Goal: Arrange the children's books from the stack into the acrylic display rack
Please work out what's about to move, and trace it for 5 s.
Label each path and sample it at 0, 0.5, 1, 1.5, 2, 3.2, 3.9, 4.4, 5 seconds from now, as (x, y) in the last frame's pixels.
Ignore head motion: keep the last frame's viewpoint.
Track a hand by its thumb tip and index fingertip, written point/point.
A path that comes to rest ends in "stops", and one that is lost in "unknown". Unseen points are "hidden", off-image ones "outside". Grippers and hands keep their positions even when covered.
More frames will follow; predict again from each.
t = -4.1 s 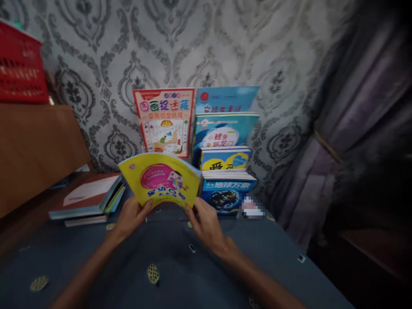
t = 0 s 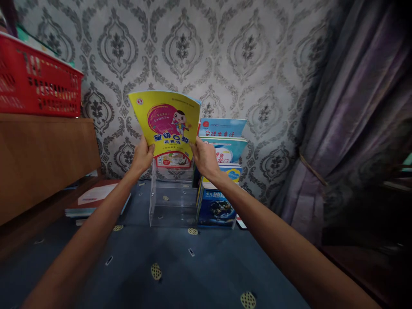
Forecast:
yellow math workbook: (168, 125) (169, 125) (171, 125) (173, 126) (173, 124) (175, 127) (178, 129) stops
right hand: (191, 144)/(188, 143) (192, 145)/(188, 142) (193, 144)/(190, 142) (194, 145)/(193, 149) (195, 144)/(193, 150) (196, 147)/(193, 151) (197, 137)/(194, 140) (194, 124)/(193, 128) (194, 126)/(194, 133)

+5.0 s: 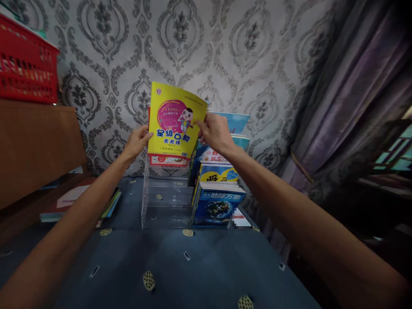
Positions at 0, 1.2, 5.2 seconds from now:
yellow math workbook: (174, 122) (175, 122) (173, 136)
left hand: (155, 132)/(157, 132) (154, 128)/(148, 132) (150, 127)/(156, 132)
right hand: (194, 119)/(193, 127) (196, 120)/(193, 126) (210, 105)/(202, 106)

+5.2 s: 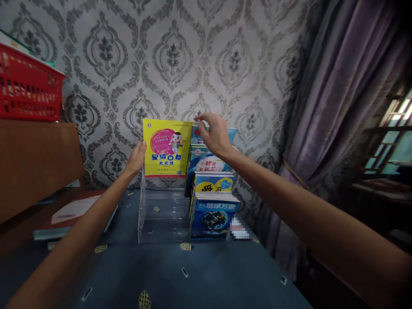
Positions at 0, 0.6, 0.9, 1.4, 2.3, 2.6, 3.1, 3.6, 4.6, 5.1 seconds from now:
brown hidden-picture book: (72, 212) (72, 212) (84, 210) (85, 213) (88, 252) (99, 263) (96, 273) (117, 301) (236, 306) (226, 295)
left hand: (145, 142)/(152, 145) (127, 196)/(127, 197) (111, 212)/(104, 202) (108, 219)/(97, 207) (96, 259)/(108, 242) (128, 252)/(125, 245) (95, 235)/(87, 221) (97, 273)/(84, 265) (205, 307)/(198, 291) outside/(198, 277)
right hand: (199, 122)/(192, 122) (156, 280)/(146, 278) (157, 284)/(150, 288) (157, 284)/(149, 290) (156, 287)/(151, 294) (155, 288)/(151, 296) (155, 287)/(150, 295) (159, 280)/(152, 284) (210, 290)/(201, 282) (225, 272)/(217, 258)

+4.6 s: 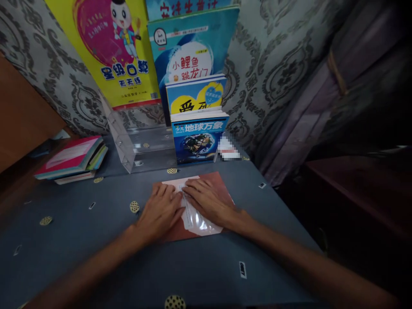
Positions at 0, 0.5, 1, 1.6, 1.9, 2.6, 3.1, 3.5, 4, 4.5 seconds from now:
brown hidden-picture book: (192, 206) (197, 210) (192, 194) (193, 210) (191, 211) (191, 211) (192, 212) (191, 211) (180, 192) (168, 215)
left hand: (181, 206)/(179, 197) (184, 211)/(181, 190) (178, 202)/(184, 190) (180, 207)/(178, 187) (170, 199)/(170, 183) (169, 203)/(168, 187) (197, 247)/(197, 217) (186, 234)/(185, 233) (150, 189)/(152, 205) (139, 196)/(146, 204)
right hand: (187, 196)/(182, 192) (206, 184)/(201, 175) unknown

